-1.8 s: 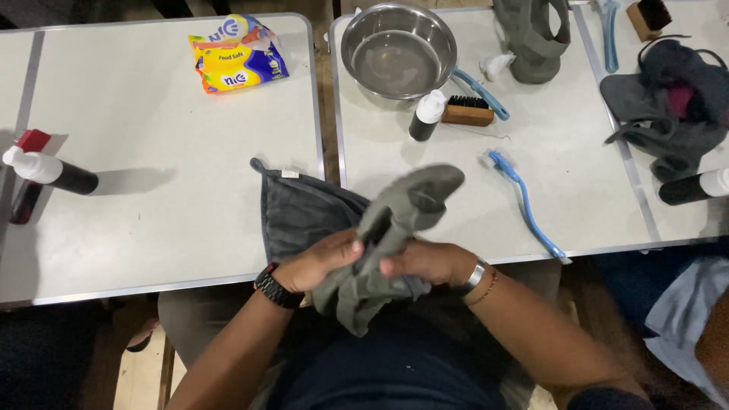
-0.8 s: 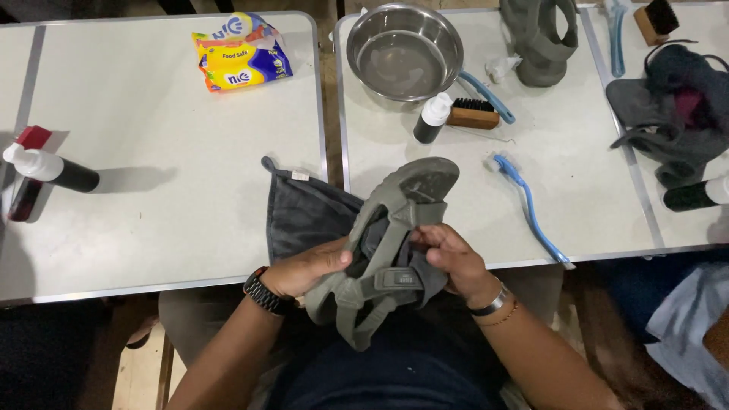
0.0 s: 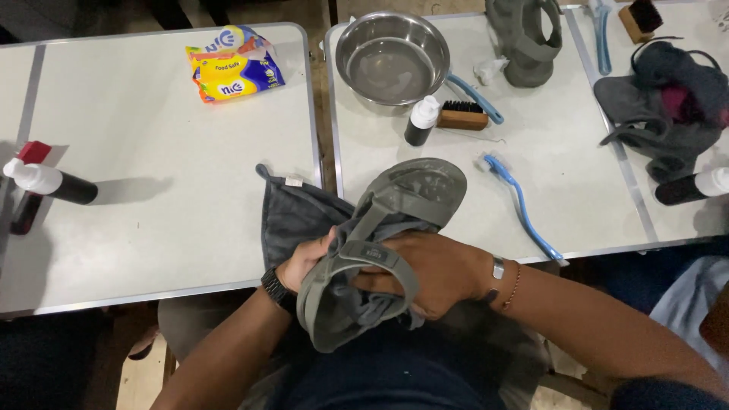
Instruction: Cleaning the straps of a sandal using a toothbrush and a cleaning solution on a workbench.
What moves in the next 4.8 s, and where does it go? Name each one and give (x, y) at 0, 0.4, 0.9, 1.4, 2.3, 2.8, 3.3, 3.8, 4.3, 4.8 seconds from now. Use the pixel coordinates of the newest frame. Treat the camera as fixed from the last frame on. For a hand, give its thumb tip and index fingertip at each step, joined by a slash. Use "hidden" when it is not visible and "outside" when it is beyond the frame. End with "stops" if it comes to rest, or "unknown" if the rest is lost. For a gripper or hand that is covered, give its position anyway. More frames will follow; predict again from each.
gray-green strapped sandal: (382, 251) (384, 258) (382, 257) (379, 255) (365, 240) (337, 228) (342, 262) (338, 288) (333, 295) (317, 290)
dark gray towel: (313, 222) (313, 222) (316, 224) (317, 224) (310, 226) (403, 233) (320, 218) (325, 223) (324, 221) (438, 200)
left hand: (339, 225)/(375, 243) (343, 237)/(366, 266) (346, 242)/(373, 264) (343, 247)/(373, 244) (342, 245)/(368, 236) (299, 227)/(337, 232) (319, 266)/(348, 245) (326, 287)/(361, 254) (319, 305)/(358, 265) (278, 281)/(331, 272)
right hand: (389, 300)/(336, 286) (381, 323)/(344, 320) (351, 313)/(348, 307) (379, 282)/(375, 267) (362, 248)/(364, 210) (434, 210)/(425, 201) (387, 233)/(371, 214) (382, 280)/(394, 269) (418, 256)/(387, 254) (505, 195)/(512, 155)

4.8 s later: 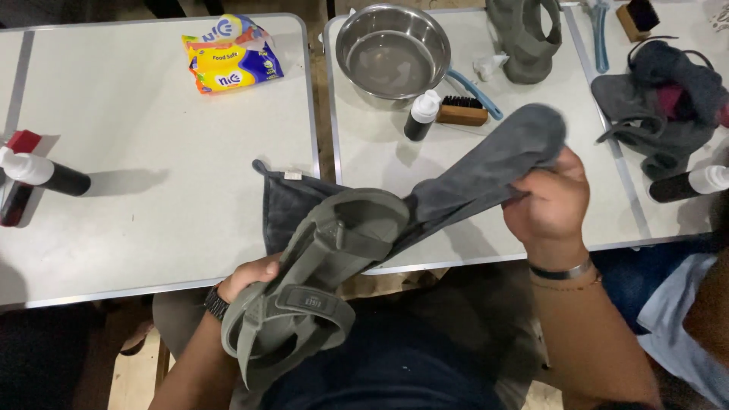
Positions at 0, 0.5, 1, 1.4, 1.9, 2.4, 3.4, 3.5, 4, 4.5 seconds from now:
gray-green strapped sandal: (316, 282) (298, 296) (319, 290) (325, 156) (320, 153) (310, 165) (273, 164) (276, 169) (331, 211) (325, 202)
dark gray towel: (439, 194) (326, 205) (328, 211) (350, 241) (354, 224) (358, 221) (375, 229) (379, 230) (380, 220) (368, 211)
left hand: (277, 273)/(330, 265) (275, 276)/(309, 292) (295, 252)/(321, 280) (292, 239)/(306, 169) (300, 163)/(348, 140) (294, 167)/(343, 144) (295, 169)/(322, 137) (297, 171)/(322, 138) (342, 210)/(348, 187) (356, 207)/(357, 179)
right hand: (505, 189)/(512, 149) (402, 264)/(375, 246) (400, 263)/(399, 258) (390, 232)/(392, 213) (322, 310)/(332, 236) (313, 262)/(311, 205) (394, 244)/(382, 215) (413, 202)/(409, 188) (362, 256)/(356, 197) (374, 234)/(361, 189)

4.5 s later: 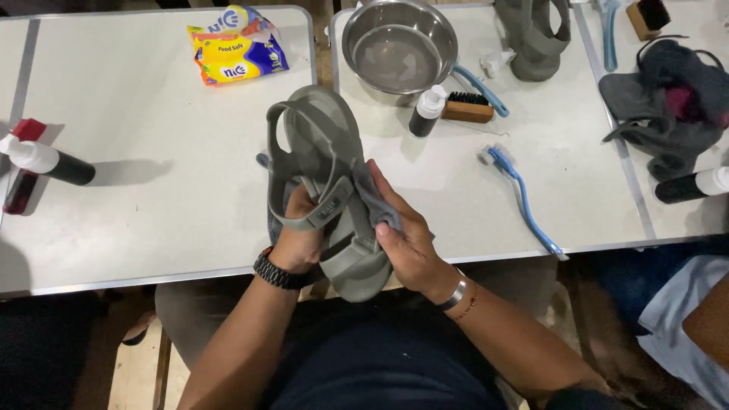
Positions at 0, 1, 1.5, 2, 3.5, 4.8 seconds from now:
gray-green strapped sandal: (330, 194) (333, 244) (369, 229) (337, 188) (375, 168) (391, 184)
dark gray towel: (374, 203) (363, 188) (416, 156) (403, 187) (369, 233) (357, 224)
left hand: (362, 199)/(362, 171) (341, 192)/(331, 179) (352, 192)/(338, 176) (356, 183)/(339, 164) (372, 201)/(355, 190) (371, 208)/(380, 189)
right hand: (379, 226)/(367, 181) (388, 210)/(364, 168) (424, 148)/(410, 135) (437, 172)/(412, 175) (384, 205)/(377, 203) (379, 223)/(385, 220)

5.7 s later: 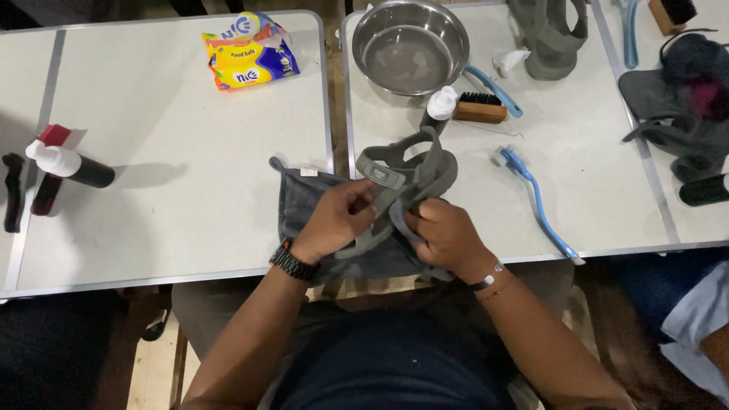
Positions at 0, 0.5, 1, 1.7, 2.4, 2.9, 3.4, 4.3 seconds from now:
gray-green strapped sandal: (396, 191) (338, 166) (243, 171) (235, 170) stops
dark gray towel: (370, 245) (397, 224) (398, 217) (435, 205) (395, 185) (387, 183) (391, 192) (388, 194)
left hand: (378, 211)/(378, 189) (326, 209)/(310, 190) (257, 195)/(236, 193) (272, 247)/(284, 229) (279, 284)/(299, 246) (320, 202)/(310, 163) (304, 196)/(302, 156) (327, 207)/(327, 175)
right hand: (406, 229)/(407, 221) (480, 172)/(482, 157) (504, 207)/(498, 166) (541, 188)/(559, 137) (485, 226)/(489, 209) (444, 207)/(448, 190) (417, 229)/(415, 194) (420, 118)/(448, 94)

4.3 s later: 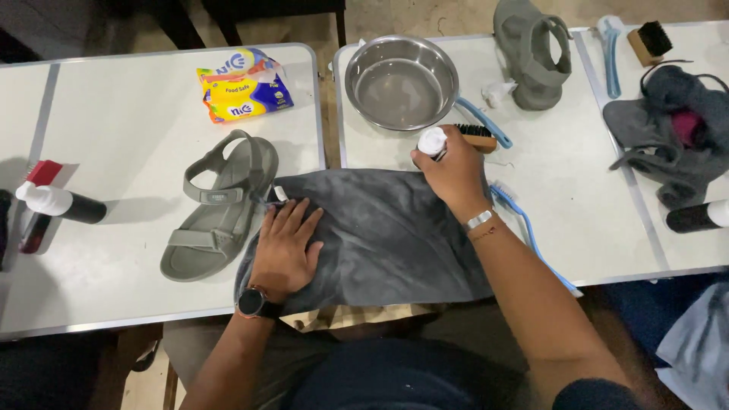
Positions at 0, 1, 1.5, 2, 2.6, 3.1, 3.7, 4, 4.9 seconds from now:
gray-green strapped sandal: (220, 208) (220, 208) (230, 195) (203, 178) (365, 209) (357, 212) (357, 212) (364, 210) (363, 207)
black foam bottle with white pump: (431, 148) (532, 118) stops
left hand: (321, 240)/(320, 209) (295, 231)/(298, 213) (243, 251)/(217, 223) (235, 247)/(191, 246) (334, 256)/(322, 204) (282, 204)/(283, 186) (250, 186)/(241, 165) (329, 246)/(312, 213) (343, 264)/(312, 219)
right hand: (412, 152)/(438, 128) (519, 120)/(545, 112) (436, 245)/(436, 219) (395, 277)/(395, 236) (398, 274)/(399, 240) (408, 268)/(410, 230) (409, 267)/(402, 240) stops

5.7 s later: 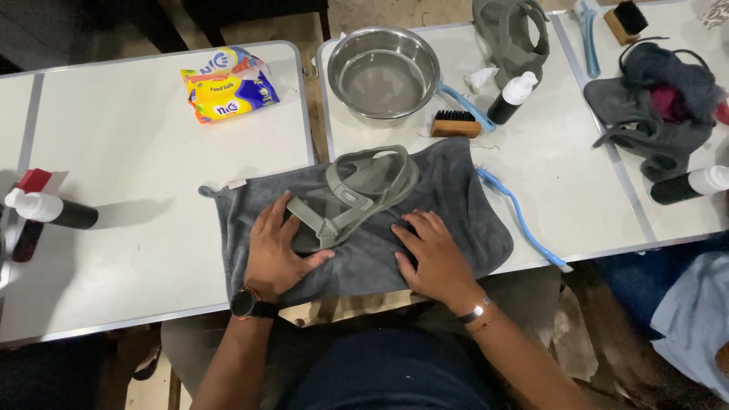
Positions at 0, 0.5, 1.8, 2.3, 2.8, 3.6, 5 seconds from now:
gray-green strapped sandal: (351, 198) (351, 201) (350, 198) (348, 200) (347, 199) (347, 198) (328, 194)
blue long-handled brush with white bristles: (521, 219) (519, 215) (447, 221) (437, 224) stops
left hand: (333, 254)/(303, 207) (333, 254)/(302, 208) (330, 252)/(302, 208) (331, 251)/(301, 214) (330, 252)/(303, 218) (330, 251)/(301, 211) (335, 246)/(312, 165)
right hand: (398, 253)/(391, 229) (518, 225)/(531, 203) (452, 224)/(439, 215) (440, 219)/(423, 213) stops

